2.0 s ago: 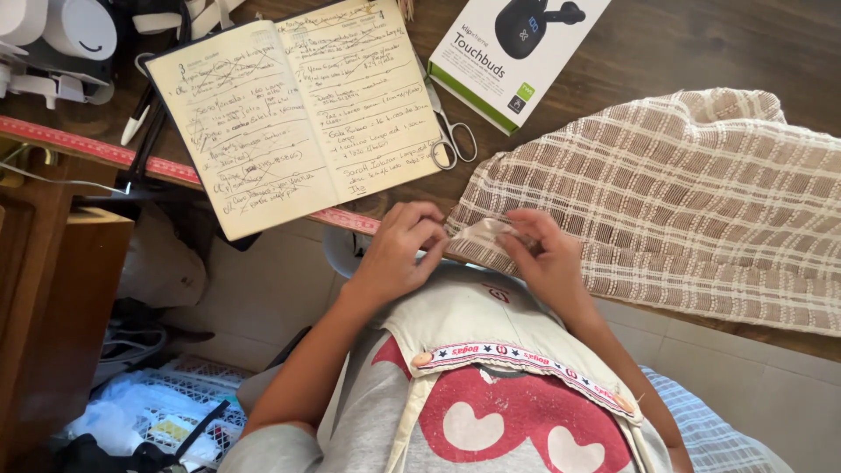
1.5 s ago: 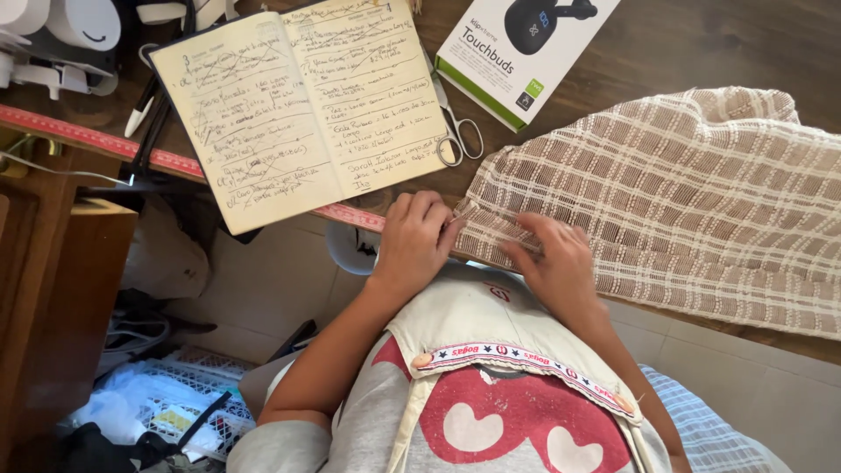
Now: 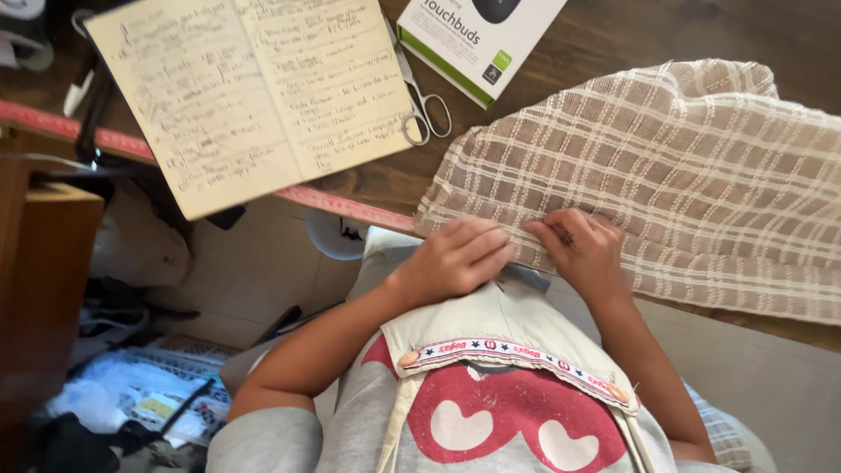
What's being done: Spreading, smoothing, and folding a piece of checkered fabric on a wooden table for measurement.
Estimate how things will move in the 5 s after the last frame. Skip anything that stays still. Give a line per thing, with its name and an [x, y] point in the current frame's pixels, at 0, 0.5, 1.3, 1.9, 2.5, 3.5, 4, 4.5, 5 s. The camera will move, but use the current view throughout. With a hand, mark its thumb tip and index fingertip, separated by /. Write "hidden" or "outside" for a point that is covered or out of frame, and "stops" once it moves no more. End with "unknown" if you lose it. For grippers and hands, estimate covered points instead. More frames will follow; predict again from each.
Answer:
beige and white checkered fabric: [664, 187] [701, 200] [703, 198] [699, 198] [700, 199] [706, 206] [703, 212] [692, 216] [685, 212]
left hand: [500, 247]/[504, 241] [515, 231]/[522, 186] [524, 243]/[522, 184] [500, 227]/[504, 207] [508, 224]/[496, 198] [448, 184]/[436, 167] [447, 183]/[421, 155] [426, 187]/[425, 161] [430, 200]/[421, 166]
right hand: [527, 225]/[544, 225] [556, 230]/[568, 222] [546, 238]/[571, 219] [558, 244]/[558, 251] [564, 218]/[570, 218] [559, 223]/[569, 222] [447, 194]/[453, 171] [444, 188]/[449, 183] [432, 180]/[440, 176]

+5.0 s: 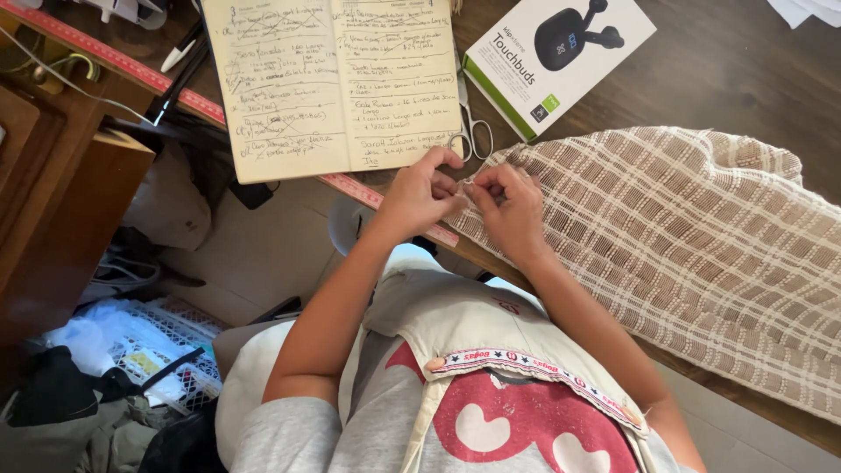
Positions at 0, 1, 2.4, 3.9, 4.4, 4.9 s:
beige and white checkered fabric: [696, 259] [718, 256] [806, 275] [802, 310] [742, 243] outside
left hand: [464, 203]/[461, 172] [473, 197]/[484, 186] [483, 183]/[497, 185] [585, 271]/[632, 267] unknown
right hand: [469, 187]/[477, 184] [501, 208]/[517, 204] [641, 289]/[674, 298] outside outside outside

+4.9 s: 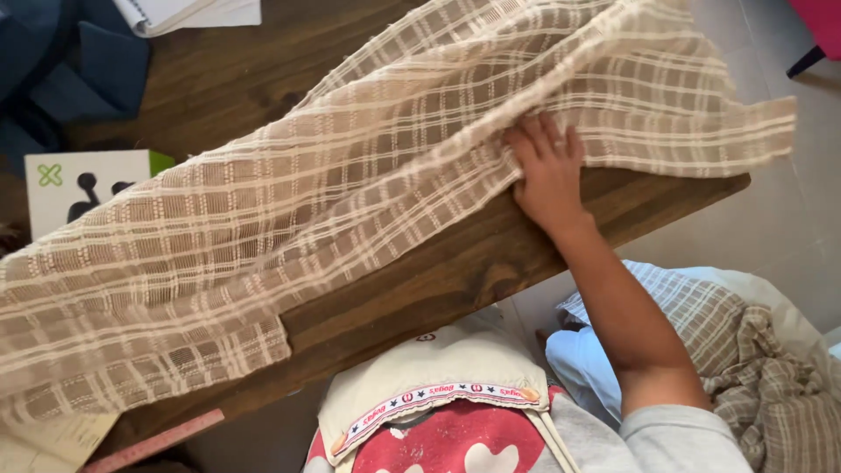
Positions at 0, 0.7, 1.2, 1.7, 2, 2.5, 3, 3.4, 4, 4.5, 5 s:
beige and white checkered fabric: [394, 164] [527, 113] [458, 109] [471, 97] [474, 105] [470, 107] [459, 113] [462, 110] [442, 141] [446, 159] [452, 158]
left hand: [221, 416]/[200, 373] [333, 224]/[350, 195] [338, 235]/[319, 201] [579, 176]/[554, 104] [574, 178]/[542, 118] [545, 170]/[520, 158] [530, 156]/[514, 155] [538, 147]/[528, 142] [632, 228]/[631, 176] [530, 194]/[508, 177] [511, 159]/[496, 172]
right hand: [529, 166]/[514, 140] [652, 193]/[644, 163] [656, 173]/[671, 143] [672, 128]/[697, 108] [673, 149]/[690, 140] [679, 187]/[685, 181] [676, 154]/[689, 160] [673, 152]/[691, 159] [714, 130]/[731, 126] [736, 123]/[750, 122] [751, 106]/[763, 109]

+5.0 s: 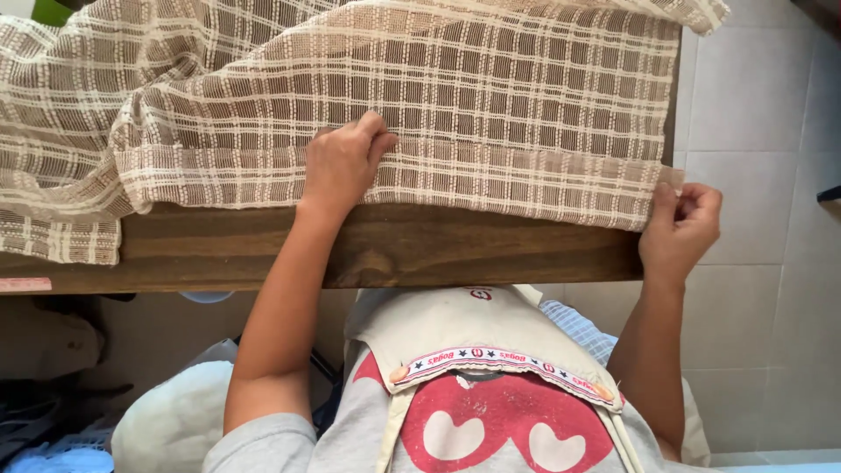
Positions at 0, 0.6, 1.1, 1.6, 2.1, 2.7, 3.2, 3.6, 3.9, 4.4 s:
beige and white checkered fabric: [335, 108] [331, 109] [338, 107] [344, 107] [298, 125] [283, 123] [172, 121] [180, 122] [180, 124] [197, 124]
left hand: [396, 135]/[379, 142] [397, 124]/[381, 129] [498, 264]/[515, 211] [517, 265]/[536, 209] [336, 216]/[343, 167] [283, 246]/[253, 205] [180, 215]/[166, 196] [191, 215]/[166, 199] [174, 201]/[167, 197] [173, 177]/[161, 175]
right hand: [670, 184]/[682, 192] [657, 176]/[671, 185] [653, 211]/[665, 216] [645, 206]/[671, 204] [574, 224]/[584, 178] [419, 236]/[413, 206] outside [243, 201]/[241, 170] [240, 210]/[241, 205] [263, 181]/[276, 179]

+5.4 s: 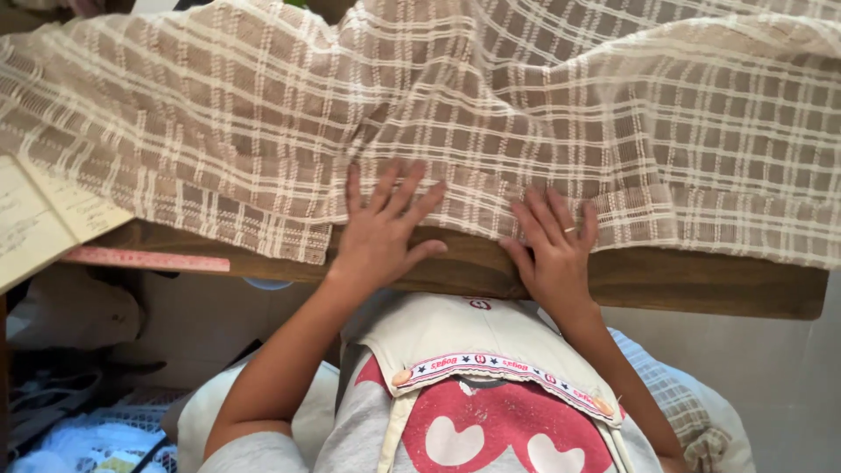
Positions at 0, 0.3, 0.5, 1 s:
beige and white checkered fabric: [434, 131] [461, 124] [463, 123] [448, 120]
left hand: [446, 252]/[446, 191] [446, 244]/[432, 182] [455, 203]/[434, 170] [466, 180]/[454, 173]
right hand: [501, 241]/[514, 205] [492, 244]/[510, 195] [533, 217]/[547, 187] [552, 190]/[560, 184]

